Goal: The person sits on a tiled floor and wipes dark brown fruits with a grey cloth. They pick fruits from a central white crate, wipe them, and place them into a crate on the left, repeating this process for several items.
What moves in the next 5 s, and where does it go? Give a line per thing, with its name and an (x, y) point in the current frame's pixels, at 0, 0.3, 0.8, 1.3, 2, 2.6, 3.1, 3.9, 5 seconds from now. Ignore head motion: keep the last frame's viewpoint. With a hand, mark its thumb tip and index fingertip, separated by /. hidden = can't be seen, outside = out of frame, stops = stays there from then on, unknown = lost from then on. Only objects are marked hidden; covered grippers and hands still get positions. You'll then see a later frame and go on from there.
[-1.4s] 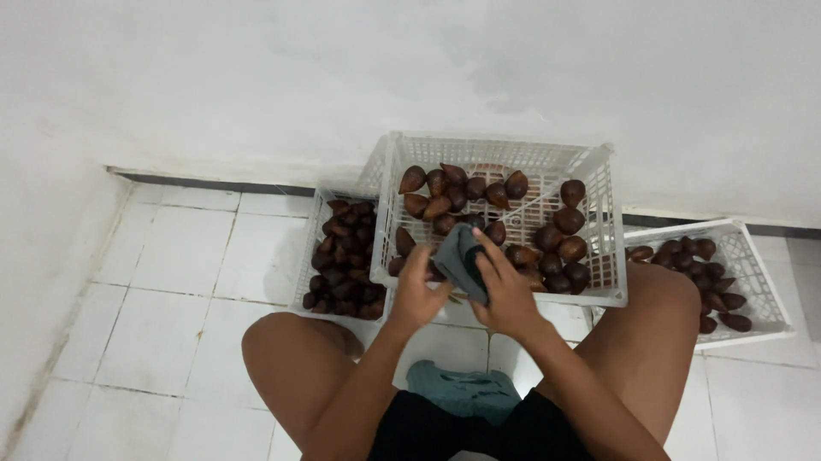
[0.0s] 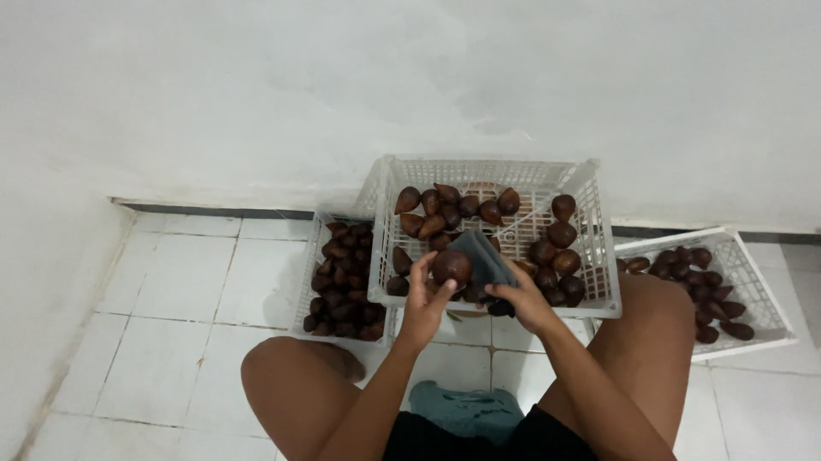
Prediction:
grey cloth: (485, 262) (455, 272) (471, 247) (461, 260) (458, 265) (456, 273) (459, 272) (454, 277) (472, 255)
round dark brown fruit: (450, 268) (435, 276) (454, 270) (451, 283) (449, 290) hidden hidden hidden (462, 285)
left hand: (450, 281)/(436, 255) (453, 280)/(447, 266) (443, 263)/(448, 253) (462, 288)/(459, 267) (462, 297)/(457, 271) (456, 289)/(453, 264) (460, 292)/(456, 273) (464, 298)/(466, 282) (456, 282)/(455, 269)
right hand: (483, 285)/(486, 254) (453, 302)/(467, 259) (487, 251)/(487, 244) (474, 272)/(469, 251) (468, 279)/(466, 255) (464, 293)/(467, 258) (467, 289)/(470, 257) (456, 298)/(462, 264) (484, 257)/(478, 247)

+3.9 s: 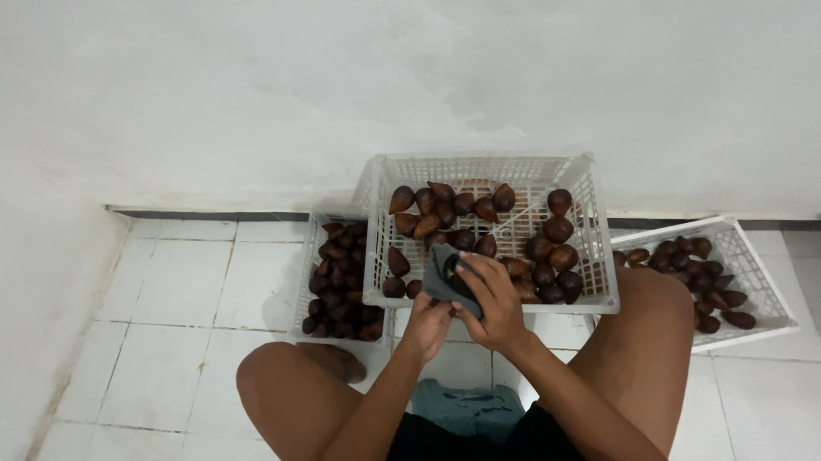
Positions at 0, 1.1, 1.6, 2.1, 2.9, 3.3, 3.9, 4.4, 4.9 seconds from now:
grey cloth: (448, 278) (467, 254) (443, 283) (460, 265) (461, 263) (447, 276) (448, 275) (476, 256) (426, 245)
round dark brown fruit: hidden (457, 285) (452, 287) (446, 290) (449, 290) (448, 296) (447, 296) (452, 283) (415, 274)
left hand: (460, 298)/(461, 282) (452, 282)/(451, 269) (459, 293)/(457, 280) (455, 286)/(452, 269) (452, 282)/(450, 269) (466, 304)/(452, 277) (470, 304)/(450, 277) (450, 289)/(442, 259) (422, 281)/(410, 251)
right hand: (451, 300)/(455, 265) (479, 256)/(473, 245) (449, 300)/(449, 267) (470, 287)/(476, 253) (470, 282)/(475, 252) (449, 286)/(454, 261) (455, 285)/(457, 264) (491, 270)/(481, 253) (443, 265)/(451, 241)

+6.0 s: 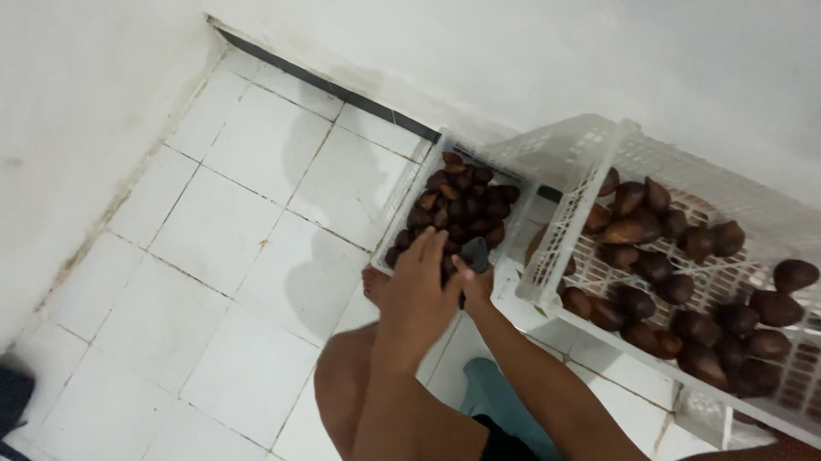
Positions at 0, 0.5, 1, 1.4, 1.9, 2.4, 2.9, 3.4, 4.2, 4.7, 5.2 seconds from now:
grey cloth: (475, 254) (489, 236) (454, 306) (583, 362) outside outside outside outside (631, 243) (718, 252) (660, 278)
pointed brown fruit: (695, 328) (695, 328) (695, 328) (695, 328) (695, 328) (699, 331) (682, 317) (655, 286) (627, 284) (653, 295) (646, 294)
left hand: (465, 270)/(443, 233) (492, 269)/(467, 230) (487, 256)/(463, 220) (505, 231)/(489, 250) (580, 277)/(608, 273) (703, 335)/(702, 323) (678, 320)/(664, 314) (655, 306)/(649, 266) (623, 299)/(635, 277) (642, 317)/(649, 281) (652, 309)/(647, 280)
right hand: (447, 251)/(471, 257) (460, 245)/(485, 249) (434, 301)/(439, 277) (594, 392)/(594, 341) outside outside outside outside (648, 258)/(644, 259) (768, 241)/(741, 260) (726, 265)/(645, 259)

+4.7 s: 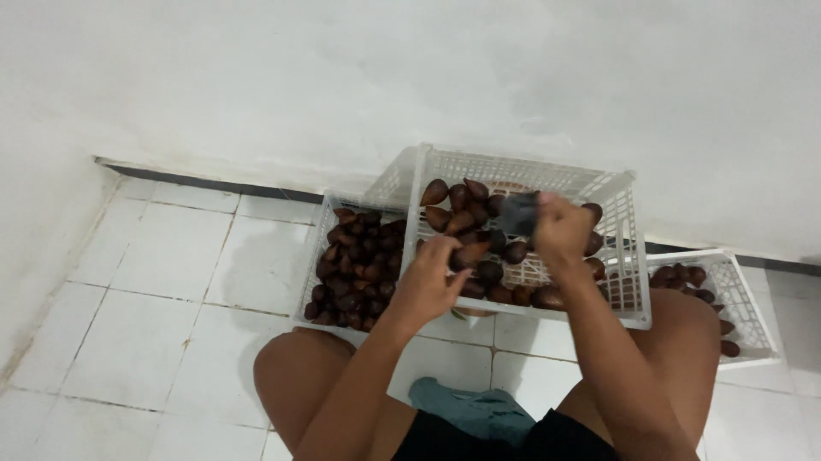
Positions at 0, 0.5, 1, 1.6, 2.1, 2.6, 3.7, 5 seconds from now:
grey cloth: (520, 214) (475, 243) (461, 239) (438, 257) (468, 257) (499, 267) (516, 255) (504, 257)
pointed brown fruit: (467, 255) (463, 256) (454, 258) hidden hidden (511, 293) (486, 278) (493, 282)
left hand: (469, 274)/(462, 246) (471, 265)/(463, 247) (466, 269)/(452, 252) (447, 271)/(446, 281) (485, 290)/(493, 281) (504, 295)/(513, 290) (501, 289)/(488, 270) (503, 297)/(491, 269)
right hand: (539, 195)/(537, 215) (496, 216)/(470, 235) (481, 224)/(473, 245) (437, 275)/(441, 243) (482, 240)/(476, 252) (521, 247)/(507, 258) (521, 260)/(525, 254) (517, 274)/(517, 248)

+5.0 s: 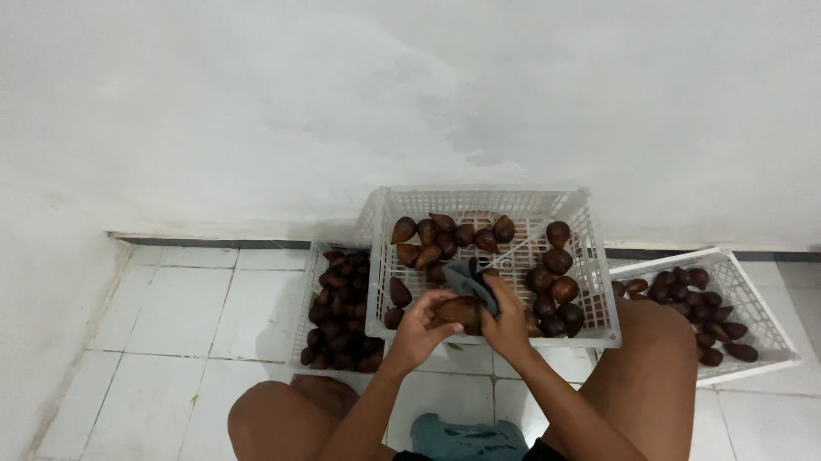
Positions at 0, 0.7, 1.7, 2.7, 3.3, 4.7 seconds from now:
grey cloth: (471, 284) (450, 304) (455, 308) (466, 293) (475, 287) (466, 299)
pointed brown fruit: (457, 311) hidden (431, 316) (451, 312) (457, 305) (447, 308)
left hand: (466, 326)/(456, 298) (439, 307)/(437, 288) (455, 311)/(445, 285) (453, 311)/(445, 295) (467, 319)/(452, 292) (463, 318)/(453, 292)
right hand: (486, 299)/(482, 274) (448, 325)/(450, 292) (461, 317)/(456, 292) (474, 299)/(472, 277) (484, 296)/(484, 277) (476, 304)/(474, 285)

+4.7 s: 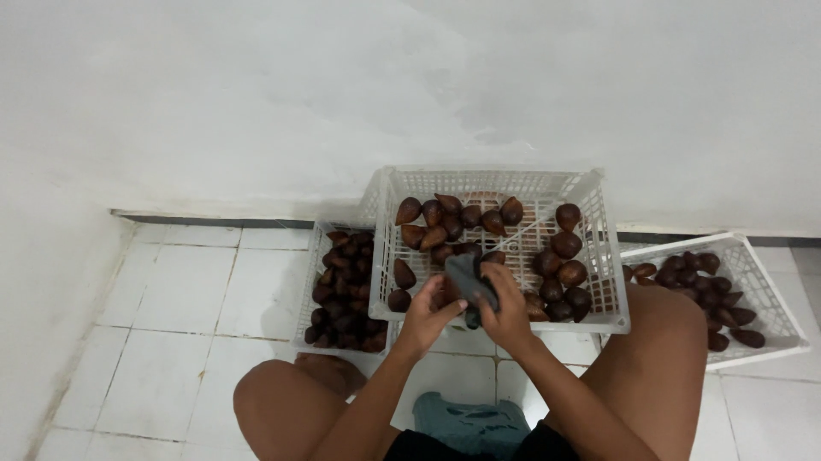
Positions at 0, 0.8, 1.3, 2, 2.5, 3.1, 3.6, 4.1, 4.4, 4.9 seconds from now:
grey cloth: (470, 282) (487, 271) (460, 238) (403, 240) (381, 248) (308, 229) (307, 299) (371, 289) (373, 274) (316, 332)
pointed brown fruit: (450, 291) (456, 268) (446, 264) (398, 265) (354, 268) (297, 271) (290, 306) hidden hidden hidden
left hand: (466, 302)/(456, 275) (456, 277)/(456, 261) (449, 276)/(443, 248) (417, 250)/(414, 236) (405, 258)/(405, 239) (282, 264)/(298, 268) (202, 300)/(190, 306) (207, 287)/(198, 294) (220, 285)/(206, 290) (266, 284)/(249, 286)
right hand: (479, 287)/(478, 268) (493, 280)/(505, 259) (457, 231)/(474, 236) (410, 245)/(410, 224) (392, 254)/(387, 225) (280, 266)/(316, 204) (288, 305)/(300, 300) (365, 266)/(384, 282) (359, 264)/(370, 276) (306, 341)/(311, 312)

